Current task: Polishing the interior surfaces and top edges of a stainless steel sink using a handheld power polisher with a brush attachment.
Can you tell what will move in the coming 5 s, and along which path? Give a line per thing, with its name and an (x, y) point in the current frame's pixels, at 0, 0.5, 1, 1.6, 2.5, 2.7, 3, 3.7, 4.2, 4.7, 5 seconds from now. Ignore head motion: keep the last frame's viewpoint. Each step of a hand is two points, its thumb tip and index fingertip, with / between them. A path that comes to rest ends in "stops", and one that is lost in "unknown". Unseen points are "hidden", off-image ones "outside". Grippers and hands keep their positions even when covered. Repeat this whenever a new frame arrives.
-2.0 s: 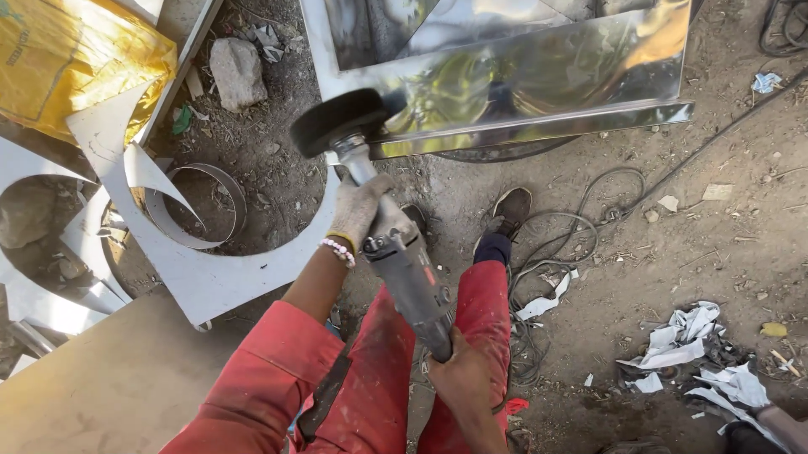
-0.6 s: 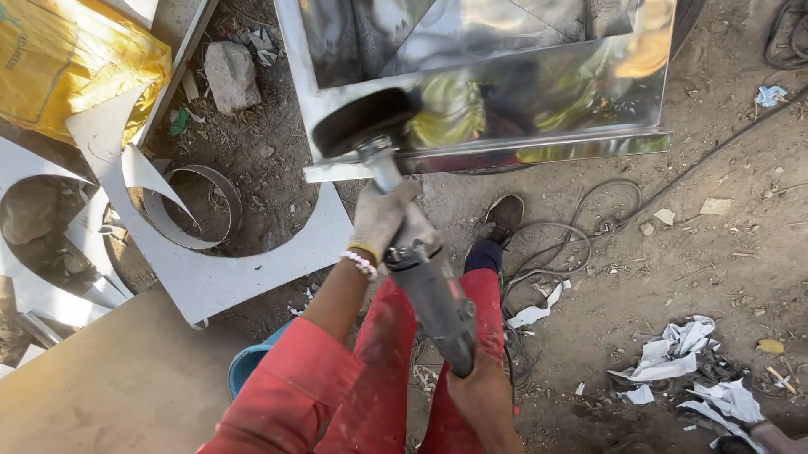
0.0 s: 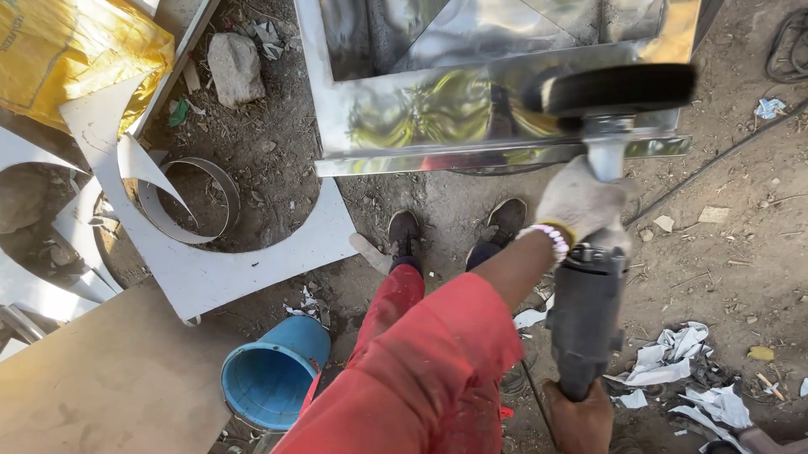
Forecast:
grey power polisher with black brush wheel: (596, 240) (433, 235) (480, 233) (507, 239) (633, 224) (553, 223) (393, 223) (632, 210) (393, 219) (470, 215) (364, 207)
left hand: (634, 193)/(622, 192) (447, 180)/(435, 180) (493, 177)/(481, 170) (540, 194)/(521, 189) (674, 172)/(644, 185) (582, 175)/(563, 195) (401, 171)/(394, 179) (686, 150)/(647, 166) (400, 165)/(390, 174) (489, 164)/(477, 171) (363, 158)/(357, 165)
right hand: (547, 385)/(561, 388) (457, 370)/(462, 362) (490, 371)/(500, 371) (504, 384)/(516, 384) (555, 379)/(562, 388) (514, 377)/(530, 377) (441, 367)/(445, 339) (546, 366)/(558, 369) (440, 366)/(442, 344) (469, 370)/(477, 369) (407, 342)/(413, 330)

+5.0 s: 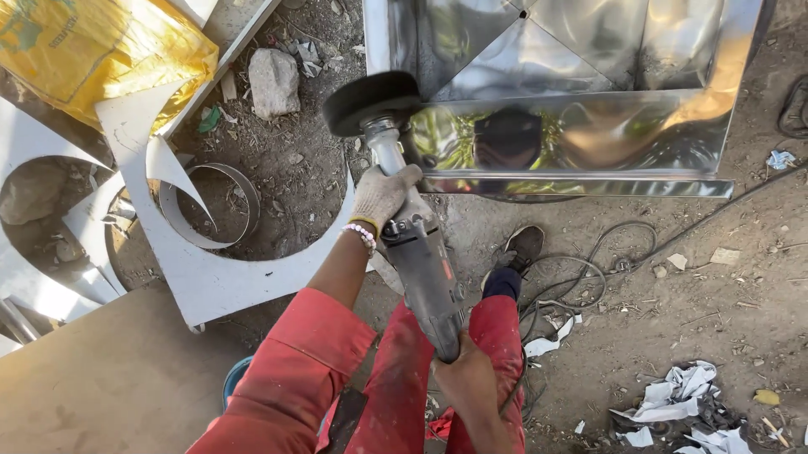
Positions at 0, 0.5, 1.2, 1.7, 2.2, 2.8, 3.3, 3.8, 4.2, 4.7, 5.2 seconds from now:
grey power polisher with black brush wheel: (409, 222) (420, 218) (429, 235) (481, 238) (480, 237) (666, 232) (662, 242) (577, 249) (663, 239) (532, 244) (673, 239)
left hand: (416, 175)/(405, 181) (427, 171)/(423, 168) (441, 187)/(431, 195) (501, 189)/(484, 190) (502, 188)/(487, 190) (741, 183)/(684, 180) (729, 190)/(701, 185) (630, 198)/(601, 194) (726, 189)/(697, 188) (568, 194)/(542, 200) (738, 186)/(693, 191)
right hand: (441, 359)/(444, 348) (448, 365)/(447, 341) (457, 375)/(462, 352) (480, 385)/(485, 388) (483, 385)/(487, 379) (586, 385)/(590, 385) (599, 397)/(607, 396) (555, 396)/(561, 393) (594, 398)/(599, 393) (532, 393)/(532, 380) (598, 395)/(605, 396)

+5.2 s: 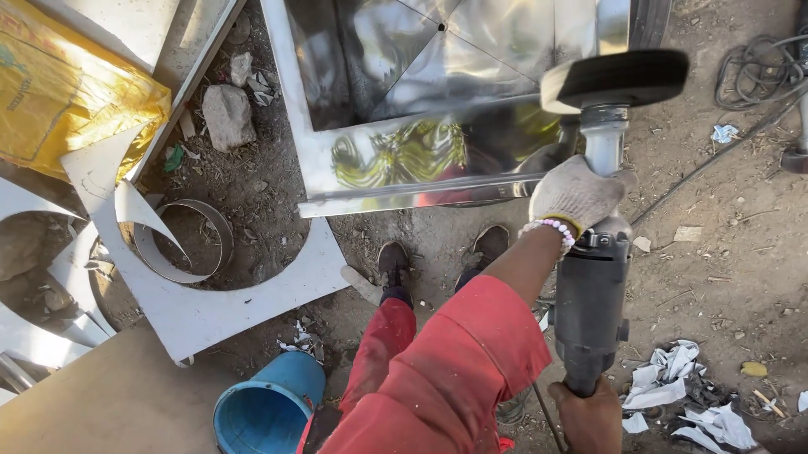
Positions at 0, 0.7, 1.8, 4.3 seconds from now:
grey power polisher with black brush wheel: (598, 230) (481, 251) (473, 260) (362, 313)
left hand: (629, 176)/(603, 182) (488, 199)/(484, 210) (491, 207)/(480, 215) (348, 268)/(343, 270)
right hand: (555, 389)/(564, 388) (483, 386)/(498, 382) (477, 399)/(489, 390) (422, 425)/(431, 395)

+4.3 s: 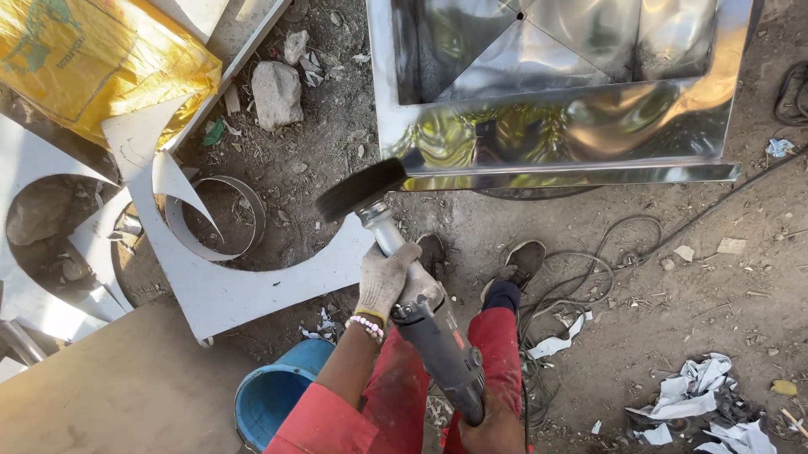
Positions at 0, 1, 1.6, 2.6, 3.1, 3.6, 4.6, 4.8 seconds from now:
grey power polisher with black brush wheel: (417, 300) (422, 294) (508, 315) (537, 309) (437, 313) (552, 318) (644, 310) (660, 309)
left hand: (421, 249)/(411, 253) (429, 243)/(419, 248) (520, 260)/(506, 261) (551, 261)/(541, 256) (444, 260)/(425, 256) (581, 269)/(568, 265) (707, 260)/(687, 249) (735, 261)/(698, 244)
right hand: (467, 420)/(474, 391) (477, 423)/(481, 409) (511, 438)/(521, 417) unknown

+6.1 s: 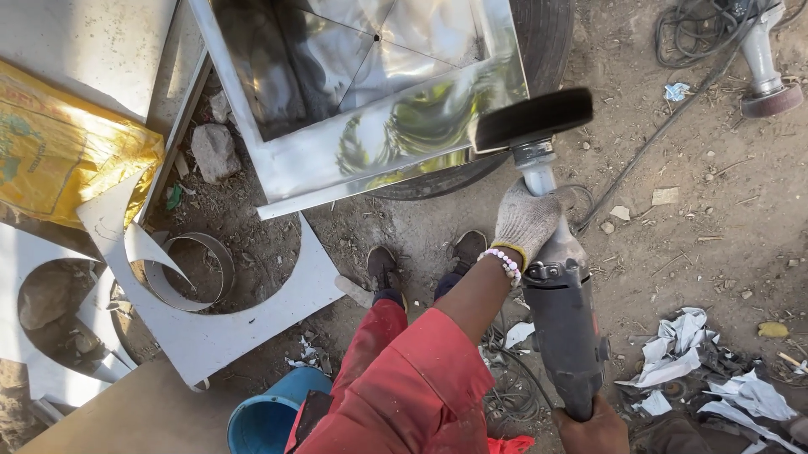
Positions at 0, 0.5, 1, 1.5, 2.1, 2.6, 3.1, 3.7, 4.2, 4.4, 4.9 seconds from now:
grey power polisher with black brush wheel: (555, 262) (497, 278) (489, 281) (331, 298) (398, 293) (574, 273) (406, 307) (558, 271) (355, 295) (365, 295) (482, 308)
left hand: (566, 199)/(554, 195) (505, 214)/(493, 205) (486, 220)/(477, 215) (314, 248)/(311, 251) (375, 238)/(373, 236) (573, 212)/(560, 222) (396, 245)/(385, 244) (561, 209)/(549, 205) (334, 242)/(326, 245) (343, 241)/(335, 246) (447, 247)/(443, 239)
right hand: (559, 409)/(570, 405) (524, 421)/(531, 411) (508, 427)/(524, 427) (400, 420)/(403, 390) (433, 418)/(456, 414) (540, 410)/(553, 418) (460, 412)/(471, 401) (544, 396)/(567, 402) (423, 385)/(427, 369) (437, 392)/(443, 378) (515, 418)/(527, 415)

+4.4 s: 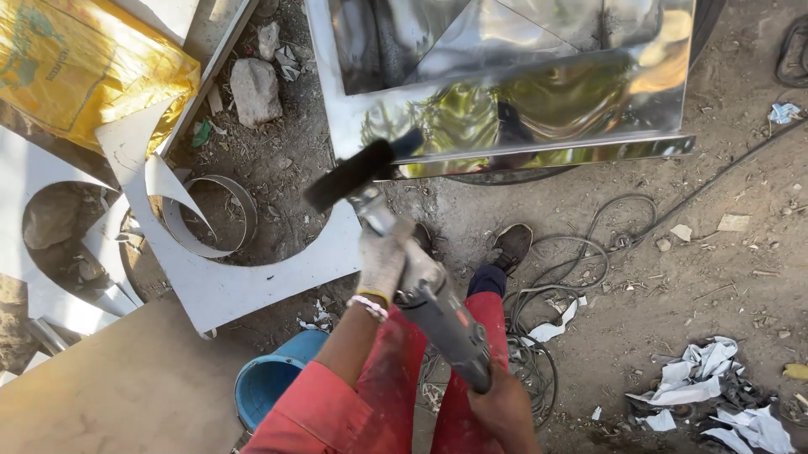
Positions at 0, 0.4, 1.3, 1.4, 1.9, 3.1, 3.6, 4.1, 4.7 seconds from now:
grey power polisher with black brush wheel: (419, 280) (541, 314) (535, 281) (560, 275) (524, 277) (485, 270) (377, 253) (487, 262) (565, 256)
left hand: (414, 223)/(402, 226) (539, 252)/(531, 241) (544, 213)/(523, 204) (579, 213)/(559, 201) (551, 212)/(536, 204) (503, 212)/(490, 201) (378, 199)/(371, 200) (499, 208)/(490, 202) (601, 204)/(587, 195)
right hand: (474, 388)/(479, 374) (545, 423)/(555, 421) (536, 420)/(548, 414) (540, 424)/(556, 417) (508, 425)/(521, 416) (486, 407)/(494, 399) (419, 377)/(423, 359) (490, 394)/(499, 388) (530, 396)/(537, 389)

